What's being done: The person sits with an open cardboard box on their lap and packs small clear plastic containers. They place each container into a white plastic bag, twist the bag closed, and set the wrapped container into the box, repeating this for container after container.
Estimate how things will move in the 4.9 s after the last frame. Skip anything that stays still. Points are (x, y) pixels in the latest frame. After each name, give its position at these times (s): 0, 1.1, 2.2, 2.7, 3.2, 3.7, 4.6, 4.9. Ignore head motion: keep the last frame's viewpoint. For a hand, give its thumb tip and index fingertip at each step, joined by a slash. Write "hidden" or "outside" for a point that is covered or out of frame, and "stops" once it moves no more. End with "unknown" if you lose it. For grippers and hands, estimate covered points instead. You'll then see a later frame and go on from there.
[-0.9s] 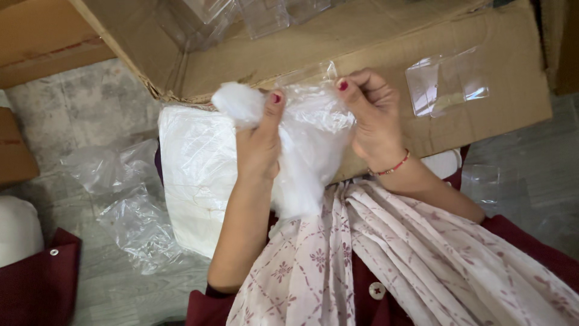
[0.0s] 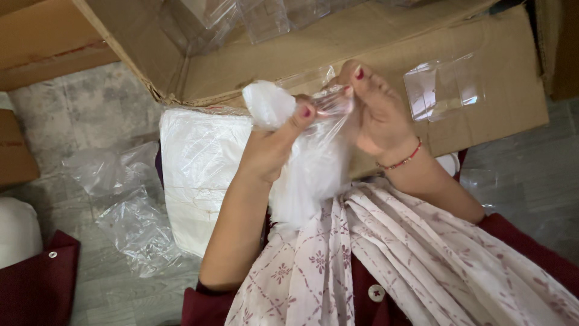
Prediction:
thin translucent plastic bag: (312, 158) (298, 161) (344, 156) (260, 211) (270, 179) (260, 157) (285, 163) (270, 155)
small white cloth wad: (269, 103) (241, 117) (286, 184) (163, 243) (222, 160) (198, 155) (210, 155) (174, 163)
small clear plastic container: (308, 86) (308, 86) (308, 86) (319, 116) hidden hidden hidden hidden
left hand: (303, 110)/(301, 100) (267, 129)/(261, 132) (321, 169)/(323, 153) (203, 230)/(191, 215) (239, 167)/(235, 161) (219, 163)/(217, 159) (234, 164)/(229, 160) (206, 177)/(207, 163)
right hand: (359, 79)/(348, 89) (346, 92)/(358, 91) (396, 101)/(371, 77) (326, 139)/(312, 96) unknown

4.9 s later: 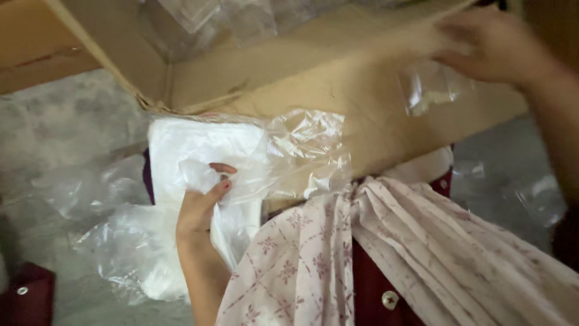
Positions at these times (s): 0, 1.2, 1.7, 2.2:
thin translucent plastic bag: (289, 161) (265, 178) stops
small white cloth wad: (198, 176) (196, 192) stops
left hand: (231, 187)/(228, 173) (207, 211)/(227, 192) (207, 208)/(228, 190) (217, 203)/(230, 181)

